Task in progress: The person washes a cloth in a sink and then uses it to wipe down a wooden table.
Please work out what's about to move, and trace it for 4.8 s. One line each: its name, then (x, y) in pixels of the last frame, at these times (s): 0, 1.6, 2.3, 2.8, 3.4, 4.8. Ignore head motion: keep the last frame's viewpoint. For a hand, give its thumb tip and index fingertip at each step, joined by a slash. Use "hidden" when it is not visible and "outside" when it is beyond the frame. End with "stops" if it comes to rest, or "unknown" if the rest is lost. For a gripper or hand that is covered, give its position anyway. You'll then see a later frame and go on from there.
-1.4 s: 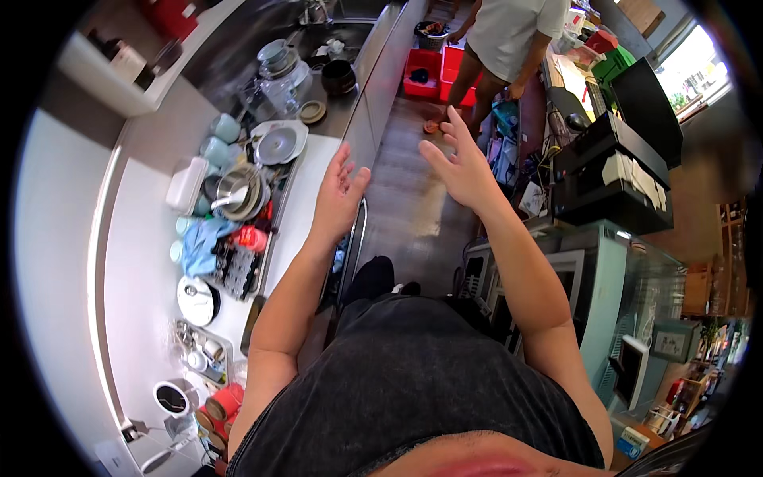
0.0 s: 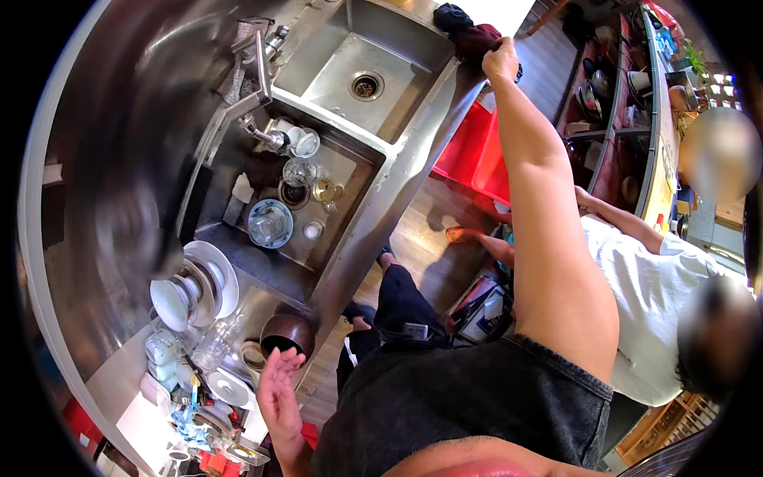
dark brown cloth: (479, 44) (317, 249) (388, 177) (402, 205) (391, 231) (357, 163)
left hand: (285, 380)/(275, 347) (225, 269)/(216, 211) (282, 189)/(310, 160) (271, 206)/(305, 161) (259, 239)/(280, 183) (258, 185)/(300, 155)
right hand: (491, 53)/(503, 40) (448, 213)/(385, 204) (467, 183)/(430, 135) (483, 220)/(452, 174) (473, 258)/(439, 207) (421, 101)/(403, 61)

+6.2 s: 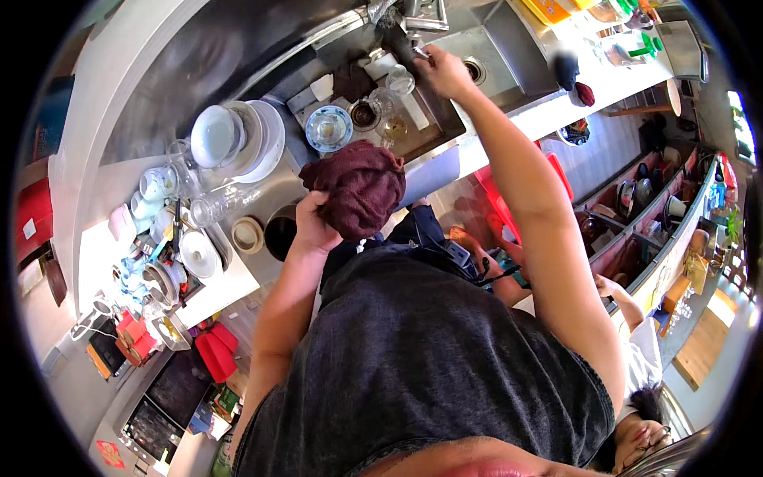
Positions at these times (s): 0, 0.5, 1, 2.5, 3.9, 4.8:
dark brown cloth: (358, 187) (372, 180) (436, 115) (482, 83) (499, 58) (565, 31)
chrome swivel faucet: (421, 21) (487, 20) (494, 3) stops
left hand: (323, 191)/(353, 162) (341, 185)/(370, 156) (414, 109)/(427, 97) (448, 69)/(460, 69) (454, 72)/(461, 68) (487, 82)/(497, 83)
right hand: (416, 60)/(422, 55) (490, 44)/(489, 35) (472, 64)/(487, 44) (510, 53)/(502, 58) (512, 40)/(497, 37) (641, 37)/(607, 4)

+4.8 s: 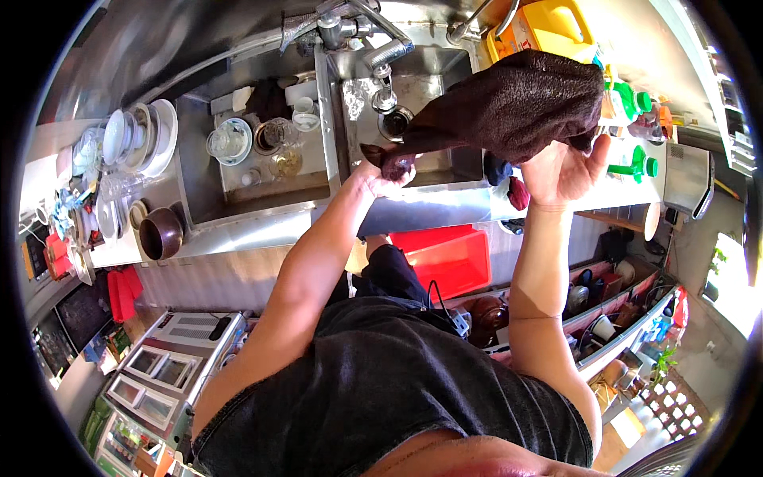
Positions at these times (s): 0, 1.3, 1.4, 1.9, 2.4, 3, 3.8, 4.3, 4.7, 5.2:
dark brown cloth: (507, 107) (379, 139) (400, 137) (379, 147) (388, 137) (391, 146) (384, 132) (375, 136) (389, 122) (390, 143)
left hand: (396, 142)/(410, 146) (359, 113)/(378, 110) (386, 107)/(402, 108) (366, 109)/(372, 114) (362, 117)/(375, 114) (378, 112)/(397, 120) (370, 115)/(379, 122) (398, 159)/(391, 142) (357, 99)/(386, 97) (386, 117)/(405, 128)
right hand: (617, 148)/(579, 82) (386, 126)/(373, 130) (406, 112)/(399, 115) (375, 131)/(390, 121) (396, 115)/(382, 121) (391, 106)/(389, 114) (381, 117)/(389, 117) (387, 117)/(381, 125) (407, 113)/(394, 108) (389, 112)/(387, 108)

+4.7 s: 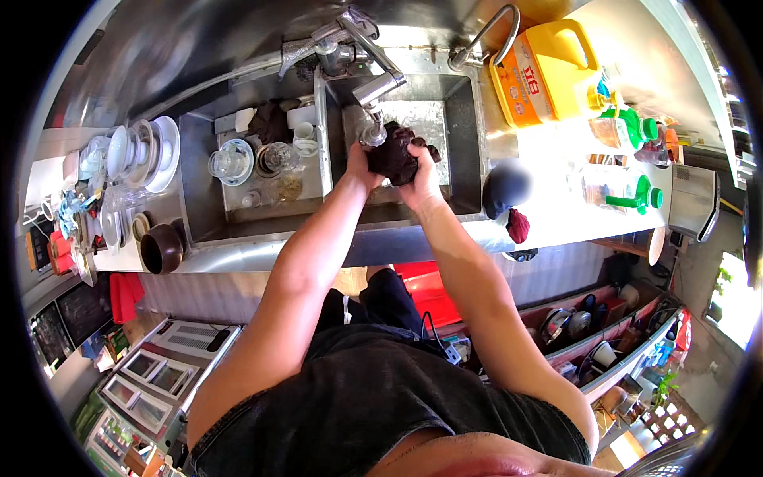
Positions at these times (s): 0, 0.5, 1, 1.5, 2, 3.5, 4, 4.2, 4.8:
dark brown cloth: (395, 153) (395, 173) (433, 170) (471, 161) (457, 141) (509, 200) (480, 207) (353, 218) (102, 373)
chrome swivel faucet: (379, 85) (379, 85) (379, 85) (379, 85) (379, 85) (397, 81) (360, 73) (360, 73) hidden
left hand: (365, 127)/(394, 127) (393, 146)/(411, 158) (426, 141)/(450, 143) (487, 149)/(471, 142) (426, 118)/(461, 117) (440, 82)/(408, 60) (441, 164)/(451, 170) (292, 192)/(360, 187) (124, 389)/(106, 369)
right hand: (411, 144)/(400, 138) (395, 143)/(394, 137) (442, 175)/(428, 152) (436, 184)/(436, 177) (478, 124)/(522, 116) (521, 187)/(520, 185) (519, 189)/(516, 181) (383, 184)/(373, 163) (66, 366)/(68, 347)

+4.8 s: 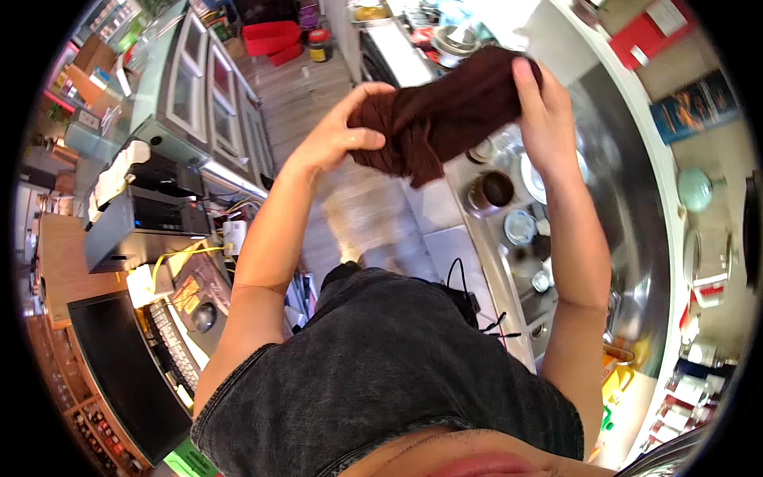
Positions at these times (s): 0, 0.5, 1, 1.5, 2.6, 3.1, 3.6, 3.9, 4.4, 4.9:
dark brown cloth: (441, 113) outside outside outside (174, 11) (117, 74) (81, 114) (65, 145) (50, 171) (36, 205)
left hand: (383, 138)/(394, 92) (263, 23)/(267, 1) outside outside (172, 3)/(170, 1) (110, 78)/(112, 80) (71, 132)/(74, 129) (59, 168)/(61, 166) (45, 194)/(44, 194) (31, 225)/(31, 225)
right hand: (518, 60)/(506, 65) outside outside outside (179, 0)/(177, 13) (123, 58)/(121, 62) (71, 111)/(71, 111) (57, 134)/(57, 135) (48, 157)/(46, 161) (32, 190)/(33, 192)

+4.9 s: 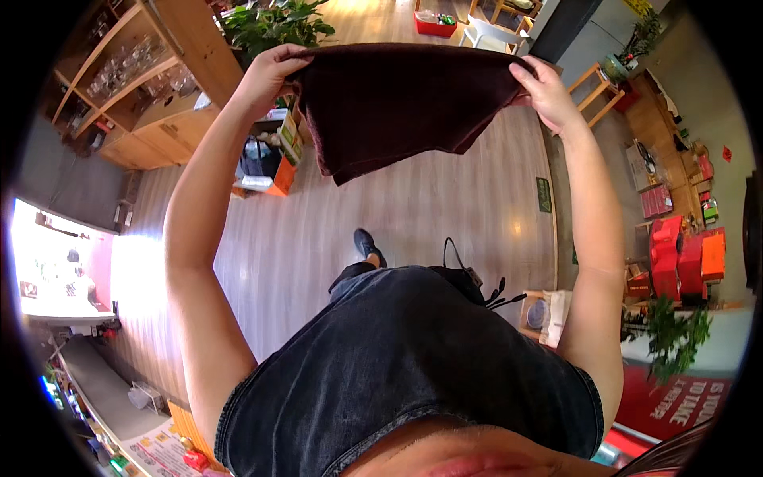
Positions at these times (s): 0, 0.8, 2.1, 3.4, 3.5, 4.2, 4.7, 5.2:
dark brown cloth: (403, 101) outside outside outside outside outside outside outside
left hand: (307, 58)/(311, 54) outside outside outside outside outside outside outside
right hand: (511, 63)/(502, 61) outside outside outside outside outside outside outside

